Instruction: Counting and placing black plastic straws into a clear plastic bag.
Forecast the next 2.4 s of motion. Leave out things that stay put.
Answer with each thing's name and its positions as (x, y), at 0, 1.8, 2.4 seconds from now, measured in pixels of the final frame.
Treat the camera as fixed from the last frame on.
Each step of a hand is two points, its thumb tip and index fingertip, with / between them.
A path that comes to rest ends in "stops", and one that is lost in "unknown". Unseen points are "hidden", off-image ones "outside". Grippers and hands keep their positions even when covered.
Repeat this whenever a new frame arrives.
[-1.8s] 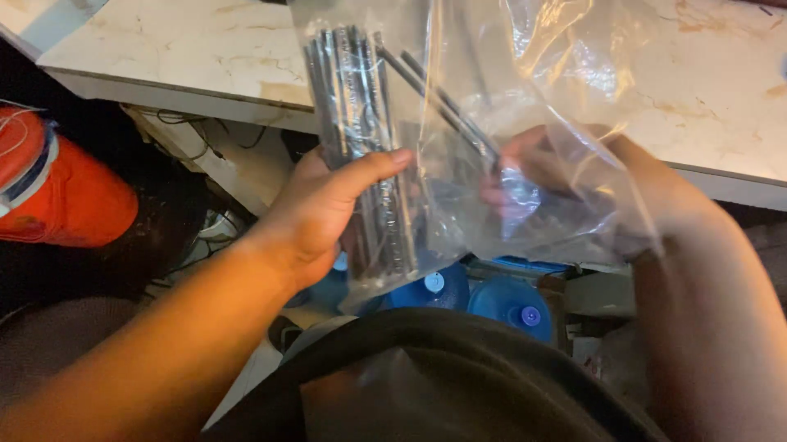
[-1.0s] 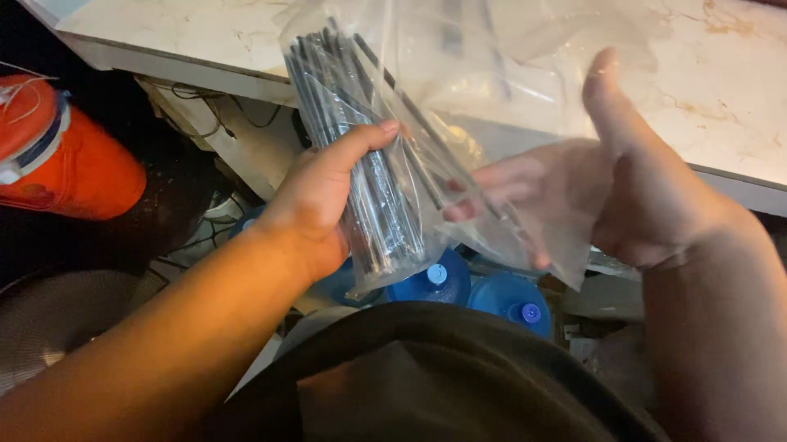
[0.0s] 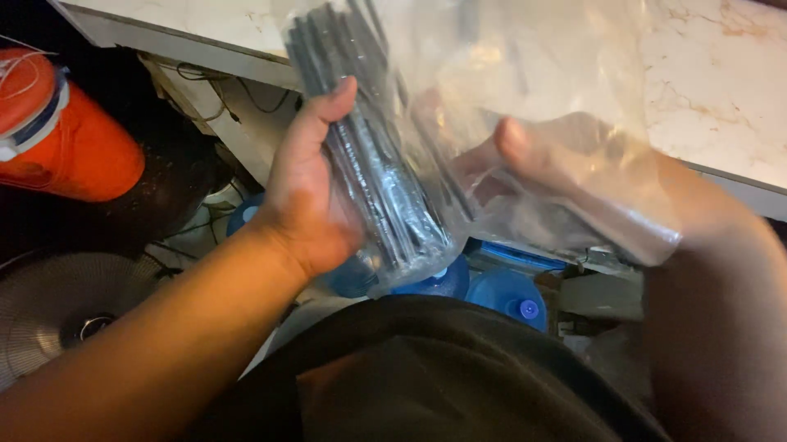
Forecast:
clear plastic bag: (480, 135) (403, 132) (410, 96)
bundle of black straws: (366, 145) (298, 177) (297, 165)
left hand: (345, 88)/(402, 93) (241, 124)/(300, 89) (260, 112)/(329, 111)

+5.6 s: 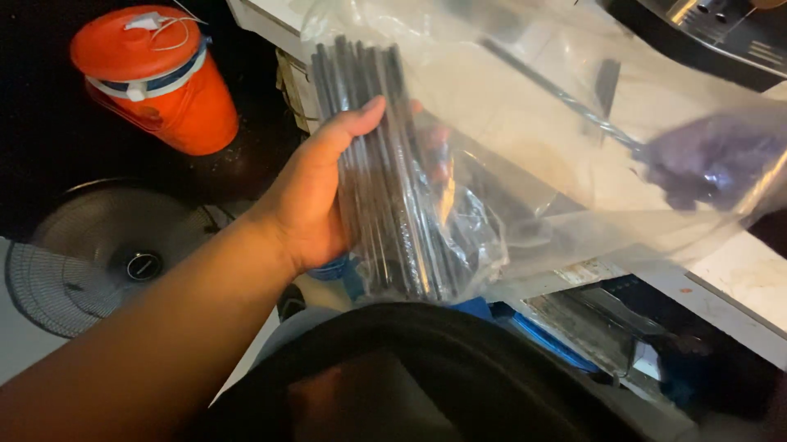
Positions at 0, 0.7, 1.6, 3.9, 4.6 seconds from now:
clear plastic bag: (516, 153) (495, 141) (500, 143) (468, 153) (492, 176)
bundle of black straws: (381, 169) (372, 160) (387, 163) (342, 176) (365, 202)
single black straw: (578, 107) (401, 106) (435, 115) hidden hidden
left hand: (370, 101)/(418, 108) (376, 104)/(407, 117) (355, 91)/(407, 114) (307, 107)/(365, 113) (349, 129)/(398, 137)
right hand: outside/(754, 126) (542, 102)/(447, 170) (486, 176)/(494, 183) (713, 159)/(701, 151) (682, 271)/(657, 290)

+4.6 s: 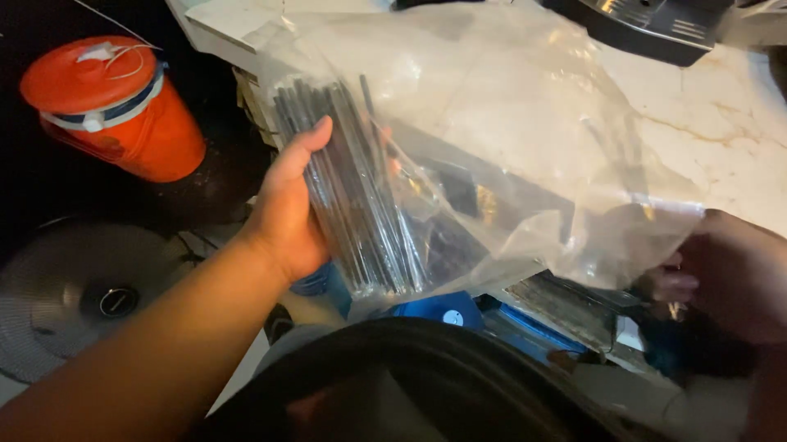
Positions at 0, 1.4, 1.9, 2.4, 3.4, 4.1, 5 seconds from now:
clear plastic bag: (473, 153) (460, 246) (455, 254) (545, 271) (698, 397) outside outside
bundle of black straws: (349, 190) (350, 241) (359, 251) (430, 237) (561, 322) outside outside
left hand: (324, 120)/(375, 123) (350, 186)/(369, 186) (355, 190)/(381, 200) (460, 208)/(473, 217) (610, 295)/(599, 306) outside outside

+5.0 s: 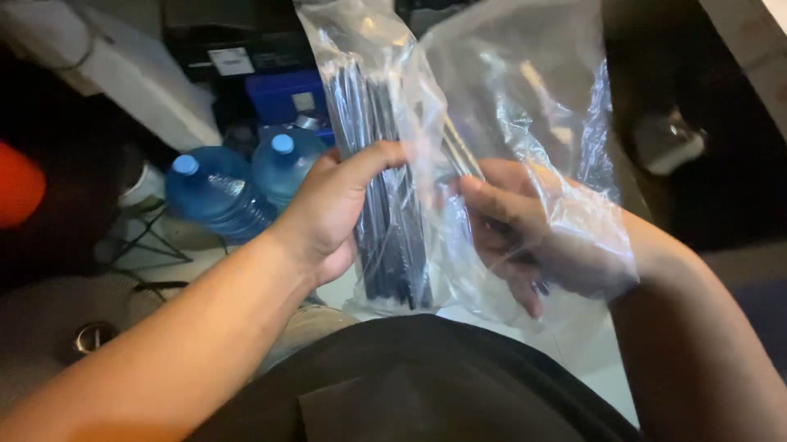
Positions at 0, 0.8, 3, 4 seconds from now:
clear plastic bag: (467, 166) (238, 91) outside outside
bundle of black straws: (379, 187) (176, 123) (39, 63) (95, 60)
left hand: (401, 150)/(421, 149) (123, 33)/(204, 61) outside/(50, 16) outside
right hand: (458, 173)/(446, 213) (226, 99)/(252, 146) unknown

